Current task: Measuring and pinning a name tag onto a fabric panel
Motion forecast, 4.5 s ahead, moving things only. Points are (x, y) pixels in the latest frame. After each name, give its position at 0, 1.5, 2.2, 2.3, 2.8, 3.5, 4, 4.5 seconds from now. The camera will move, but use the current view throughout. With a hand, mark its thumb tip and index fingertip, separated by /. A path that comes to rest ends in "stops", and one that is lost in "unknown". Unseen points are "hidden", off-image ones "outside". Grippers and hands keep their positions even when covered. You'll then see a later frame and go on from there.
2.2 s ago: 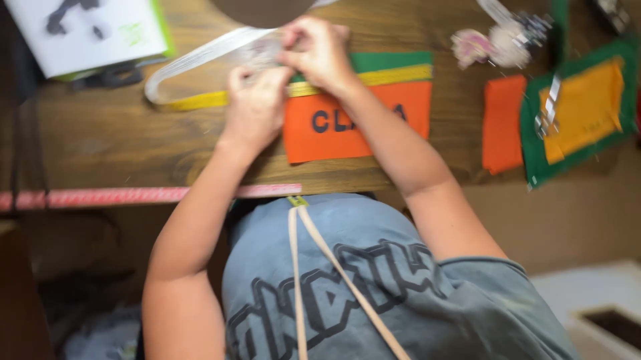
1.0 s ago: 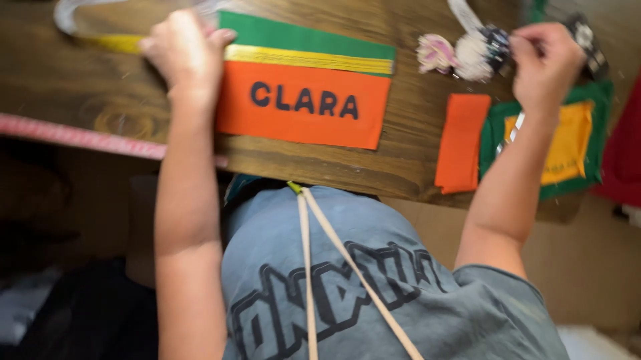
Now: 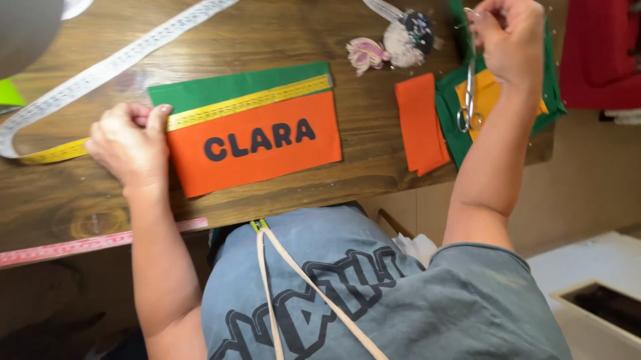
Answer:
yellow and white measuring tape: (50, 154) (60, 128) (33, 135) (30, 138) (30, 143) (66, 162) (75, 167) (75, 167)
white-headed sewing pin: hidden hidden hidden hidden (188, 61) hidden hidden (165, 92)
left hand: (166, 106)/(151, 118) (185, 84)/(167, 87) (192, 83)/(161, 90) (194, 82)/(164, 90) (195, 85)/(166, 91) (199, 101)/(174, 105) (170, 85)/(157, 90) (184, 88)/(179, 101)
right hand: (474, 10)/(469, 22) (429, 45)/(438, 40) (452, 31)/(450, 35) (453, 29)/(453, 31) (198, 56)/(192, 54) (165, 77)/(161, 74) (167, 83)/(166, 84) (167, 83)/(167, 84)

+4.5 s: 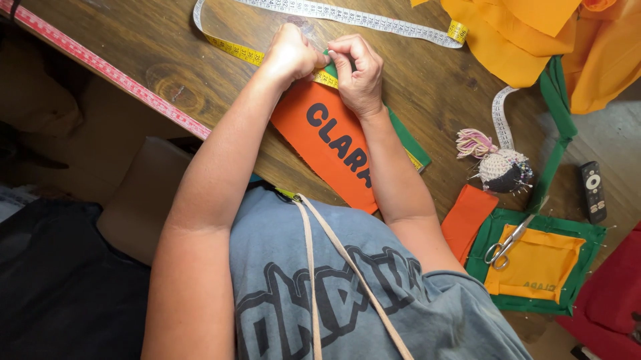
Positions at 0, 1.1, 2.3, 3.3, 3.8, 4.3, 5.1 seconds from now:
orange and green CLARA fabric panel: (344, 130) (346, 129) (353, 121) (360, 132) stops
yellow and white measuring tape: (232, 48) (232, 48) (240, 42) (231, 34) (215, 10) (209, 8) (205, 14)
left hand: (329, 61)/(320, 66) (336, 72)/(321, 72) (332, 68)/(330, 51) (315, 63)/(319, 69) (301, 85)/(305, 75) (299, 78)/(299, 72) (292, 75)/(287, 70)
right hand: (333, 48)/(332, 48) (319, 38)/(320, 37) (337, 141)/(371, 104) (428, 158)/(433, 172) (405, 190)/(410, 193) (401, 190)/(404, 196) (400, 191)/(406, 197)

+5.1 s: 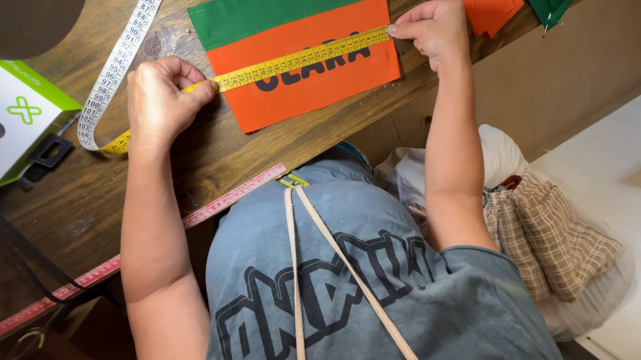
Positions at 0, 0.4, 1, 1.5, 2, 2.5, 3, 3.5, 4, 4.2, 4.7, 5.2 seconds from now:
orange and green CLARA fabric panel: (298, 54) (298, 54) (298, 54) (298, 54) (298, 54) (298, 54) (298, 54) (298, 54) (298, 54) (298, 54) (307, 40) (293, 49)
yellow and white measuring tape: (115, 146) (120, 145) (130, 140) (139, 126) (139, 122) (139, 122) (139, 122) (139, 122) (139, 122) (139, 122) (170, 92) (158, 112)
left hand: (208, 87)/(201, 89) (209, 88)/(202, 86) (210, 86)/(202, 85) (276, 112)/(264, 81) (255, 134)/(244, 110) (247, 127)/(239, 103) (251, 115)/(248, 106) (241, 100)/(241, 94) (240, 99)/(237, 109) (232, 104)/(237, 111) (231, 119)/(225, 106) (233, 98)/(235, 108)
right hand: (387, 28)/(397, 25) (388, 30)/(396, 24) (391, 26)/(400, 25) (390, 25)/(399, 25) (226, 80)/(241, 73) (209, 70)/(235, 57) unknown

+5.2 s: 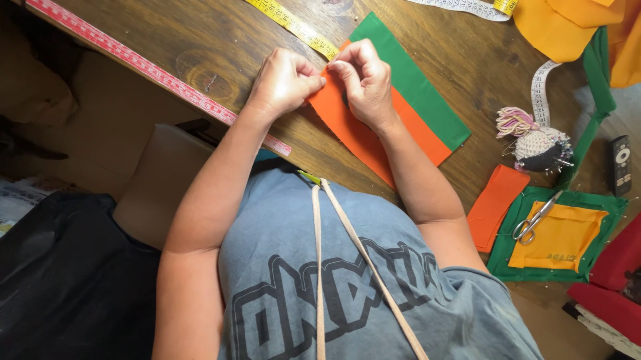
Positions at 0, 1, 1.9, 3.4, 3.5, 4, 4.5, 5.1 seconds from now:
orange and green CLARA fabric panel: (393, 110) (380, 117) (380, 115) (379, 107) (384, 111) (375, 95) (374, 98) (390, 113)
yellow and white measuring tape: (285, 20) (285, 20) (285, 20) (289, 17) (287, 17) outside (236, 5) outside
purple-headed sewing pin: (327, 68) hidden hidden (317, 67) (323, 67) (309, 92) (296, 114) (311, 139)
left hand: (324, 81)/(317, 86) (320, 83)/(313, 88) (324, 78)/(311, 90) (313, 71)/(301, 74) (318, 72)/(318, 61) (304, 138)/(312, 76) (309, 95)/(310, 72) (316, 72)/(321, 63)
right hand: (337, 60)/(339, 64) (318, 57)/(321, 55) (316, 58)/(317, 58) (353, 89)/(372, 66) (358, 98)/(378, 78) (369, 125)/(395, 110) (395, 142)/(426, 122) (396, 132)/(433, 120)

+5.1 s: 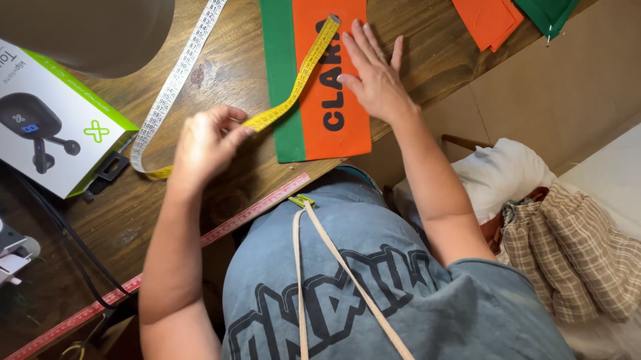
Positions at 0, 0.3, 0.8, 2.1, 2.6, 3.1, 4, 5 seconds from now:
orange and green CLARA fabric panel: (317, 75) (323, 65) (323, 65) (323, 65) (323, 65) (323, 65) (338, 64) (312, 83)
yellow and white measuring tape: (158, 173) (159, 154) (240, 32) (243, 24) (243, 23) (213, 17) (217, 21) (329, 37)
white-headed sewing pin: hidden hidden (295, 165) (295, 165) (295, 165) hidden hidden (234, 127)
purple-headed sewing pin: (307, 151) (320, 151) (343, 150) (343, 150) (343, 150) (343, 150) (347, 147) hidden
left hand: (251, 128)/(246, 120) (272, 106)/(275, 102) (222, 32)/(223, 29) (213, 21)/(211, 19) (208, 24)/(206, 11) (347, 67)/(326, 23) (344, 67)/(330, 23) (321, 118)/(282, 71)
right hand: (338, 75)/(345, 32) (295, 123)/(284, 84) (353, 57)/(355, 25) (364, 40)/(364, 27) (366, 40)/(364, 26) (365, 38)/(363, 25) outside (383, 40)/(384, 29)

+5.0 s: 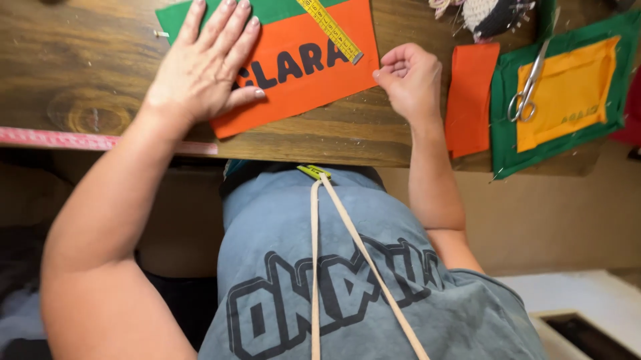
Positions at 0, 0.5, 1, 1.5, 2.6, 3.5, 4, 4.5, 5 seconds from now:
orange and green CLARA fabric panel: (278, 55) (241, 4) (244, 25) stops
yellow and white measuring tape: (325, 25) outside outside (310, 32) (317, 52) stops
white-headed sewing pin: (161, 34) outside outside outside hidden hidden hidden hidden hidden
left hand: (265, 96)/(257, 20) outside unknown
right hand: (375, 72)/(382, 63) (333, 53)/(338, 48) (308, 48)/(326, 40) (311, 54)/(318, 51) (309, 61)/(325, 61) (317, 55)/(327, 54) (326, 99)/(329, 86) (326, 94)/(329, 92) (333, 84)/(335, 89)

